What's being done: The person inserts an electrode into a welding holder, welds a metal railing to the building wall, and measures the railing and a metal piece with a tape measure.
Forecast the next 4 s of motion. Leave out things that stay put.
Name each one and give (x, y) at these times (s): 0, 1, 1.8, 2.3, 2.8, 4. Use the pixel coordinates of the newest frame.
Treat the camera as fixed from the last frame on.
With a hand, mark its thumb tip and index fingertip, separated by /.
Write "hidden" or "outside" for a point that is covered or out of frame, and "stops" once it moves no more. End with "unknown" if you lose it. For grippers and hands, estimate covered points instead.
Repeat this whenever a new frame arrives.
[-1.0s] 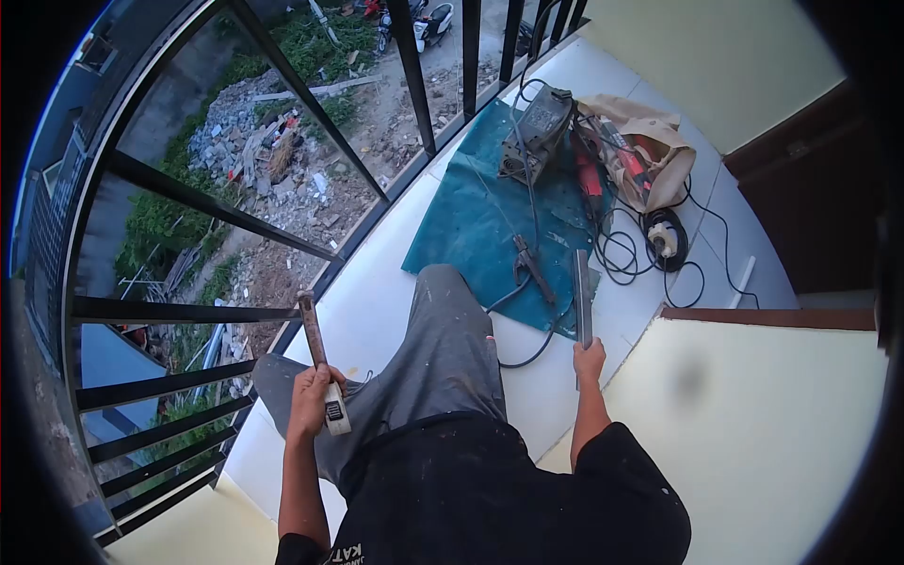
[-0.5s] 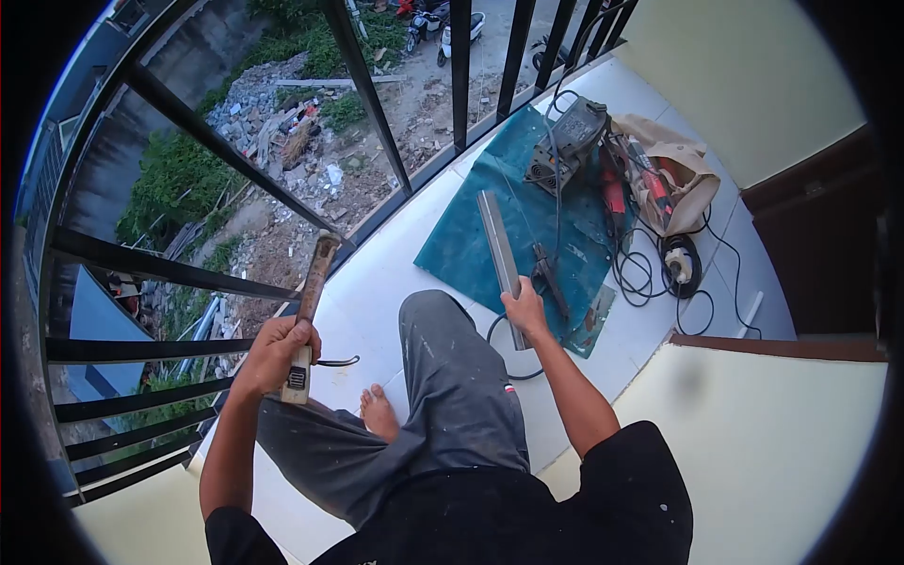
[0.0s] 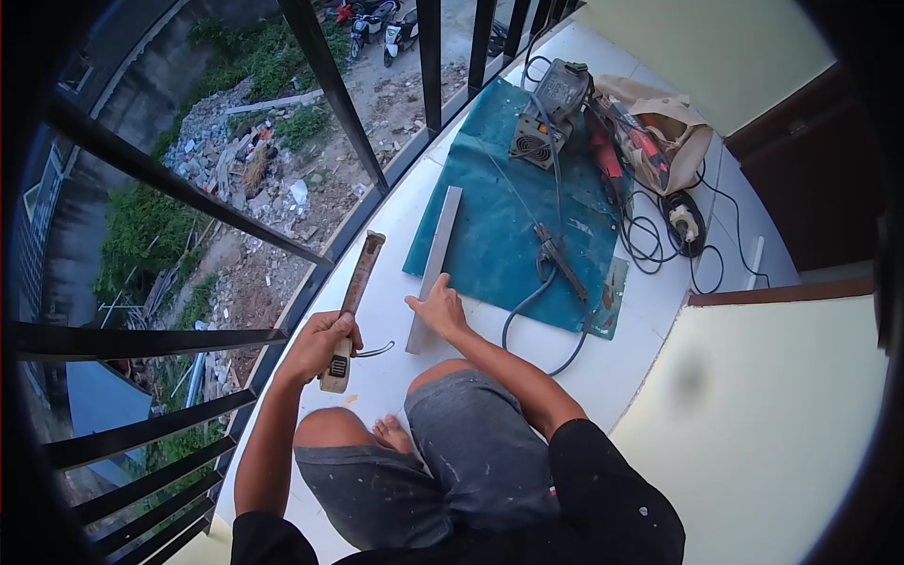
tape measure: (338, 366) (326, 384) (387, 337) (460, 357) (488, 299) (440, 289)
black welding electrode holder with cable: (559, 260) (566, 261) (664, 283) (656, 246) (657, 254) (657, 254)
left hand: (350, 315)/(356, 342) (338, 342)/(342, 365) (417, 303)/(410, 328) (479, 317)/(477, 343) (482, 249)/(486, 272) (452, 246)/(455, 265)
right hand: (411, 298)/(441, 282) (577, 292)/(585, 275) (660, 310)/(668, 299) (664, 269)/(674, 257) (501, 265)/(482, 272) (453, 297)/(455, 280)

